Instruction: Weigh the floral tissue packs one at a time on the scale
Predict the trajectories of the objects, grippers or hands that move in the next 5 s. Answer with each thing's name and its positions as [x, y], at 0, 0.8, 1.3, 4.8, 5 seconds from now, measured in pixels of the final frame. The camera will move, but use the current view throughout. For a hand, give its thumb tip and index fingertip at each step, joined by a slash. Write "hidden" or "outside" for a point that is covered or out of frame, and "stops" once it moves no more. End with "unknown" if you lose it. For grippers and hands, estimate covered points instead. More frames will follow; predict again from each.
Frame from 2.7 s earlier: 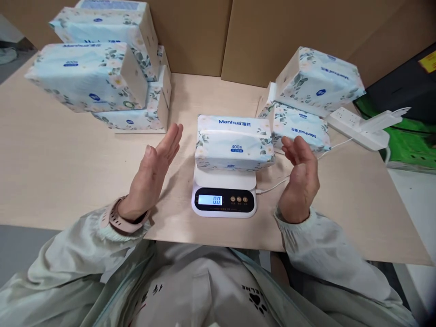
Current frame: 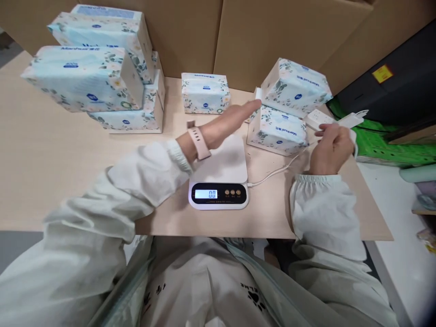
floral tissue pack: [278, 131] [224, 144] [208, 62] stops
floral tissue pack: [296, 87] [296, 87] [296, 87] [227, 145] [228, 143]
left hand: [257, 99]/[260, 108] [180, 148]/[197, 144] [168, 144]/[180, 145] [200, 169]/[210, 149] [176, 151]/[183, 130]
right hand: [334, 120]/[314, 131] [261, 151]/[245, 149] [289, 143]/[265, 153] [264, 157]/[245, 139] [286, 150]/[257, 138]

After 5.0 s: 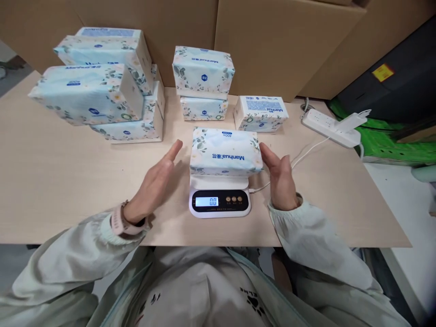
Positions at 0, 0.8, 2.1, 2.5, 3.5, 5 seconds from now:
floral tissue pack: [225, 152] [225, 152] [225, 152] [225, 152] [225, 152] [203, 112]
left hand: [174, 160]/[182, 139] [152, 150]/[182, 140] [149, 147]/[180, 141] [147, 147]/[180, 142] [148, 147]/[182, 144] [186, 107]/[194, 106]
right hand: [287, 155]/[257, 144] [335, 148]/[277, 163] [336, 145]/[281, 165] [332, 145]/[279, 166] [337, 146]/[279, 167] [218, 117]/[220, 100]

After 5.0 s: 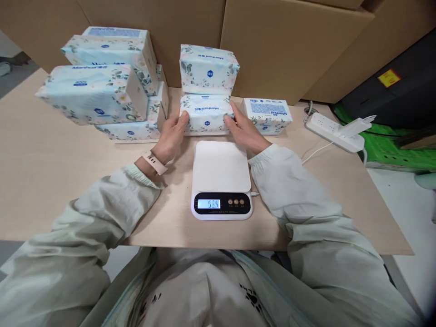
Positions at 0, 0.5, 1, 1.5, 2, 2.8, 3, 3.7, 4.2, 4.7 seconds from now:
floral tissue pack: [267, 115] [267, 115] [261, 126] [229, 154] stops
left hand: [190, 109]/[197, 108] [243, 91]/[254, 98] [203, 130]/[230, 136] [158, 148]/[178, 135] [140, 146]/[183, 143] [154, 150]/[186, 149] stops
right hand: [221, 119]/[223, 102] [311, 93]/[282, 107] [306, 144]/[287, 114] [302, 155]/[285, 144] [313, 150]/[286, 153] [296, 152]/[288, 155] [291, 154]/[286, 155] [286, 154]/[284, 154] [287, 155]/[285, 156] [284, 157]/[284, 156]

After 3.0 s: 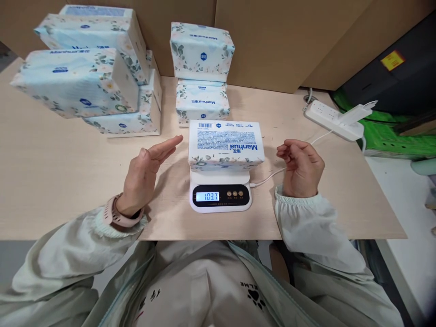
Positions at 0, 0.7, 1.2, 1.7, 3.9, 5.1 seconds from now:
floral tissue pack: [75, 83] [75, 83] [75, 83] [75, 83] [215, 138] [272, 103]
left hand: [147, 142]/[181, 140] [148, 144]/[180, 141] [147, 144]/[179, 140] [148, 144]/[178, 140] [173, 168]/[179, 130] [126, 145]/[157, 137]
right hand: [290, 143]/[285, 144] [286, 143]/[283, 143] [287, 143]/[284, 144] [283, 146]/[283, 145] [262, 161]/[253, 132] [332, 140]/[280, 149]

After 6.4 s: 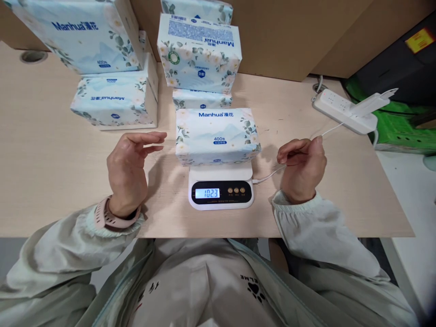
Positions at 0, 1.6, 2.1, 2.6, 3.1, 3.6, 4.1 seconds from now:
floral tissue pack: [114, 101] [114, 101] [111, 102] [200, 113] [225, 132] stops
left hand: [122, 136]/[154, 141] [238, 75]/[235, 77] [20, 82]/[86, 106] [124, 146]/[170, 118] [136, 132]/[168, 125] [141, 130]/[170, 135] [141, 129]/[168, 135]
right hand: [348, 133]/[281, 154] [309, 104]/[326, 93] [114, 90]/[139, 102] [257, 174]/[261, 121] [302, 138]/[274, 131] [312, 139]/[280, 139] [312, 140]/[279, 142]

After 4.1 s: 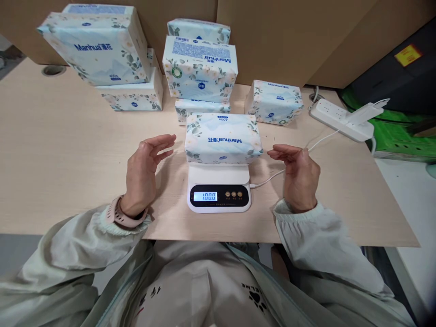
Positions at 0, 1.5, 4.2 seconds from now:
floral tissue pack: [95, 49] [95, 49] [91, 95]
left hand: [145, 135]/[170, 141] [145, 134]/[169, 140] outside/[86, 65]
right hand: [304, 146]/[275, 148] [303, 146]/[275, 148] [115, 120]/[153, 94]

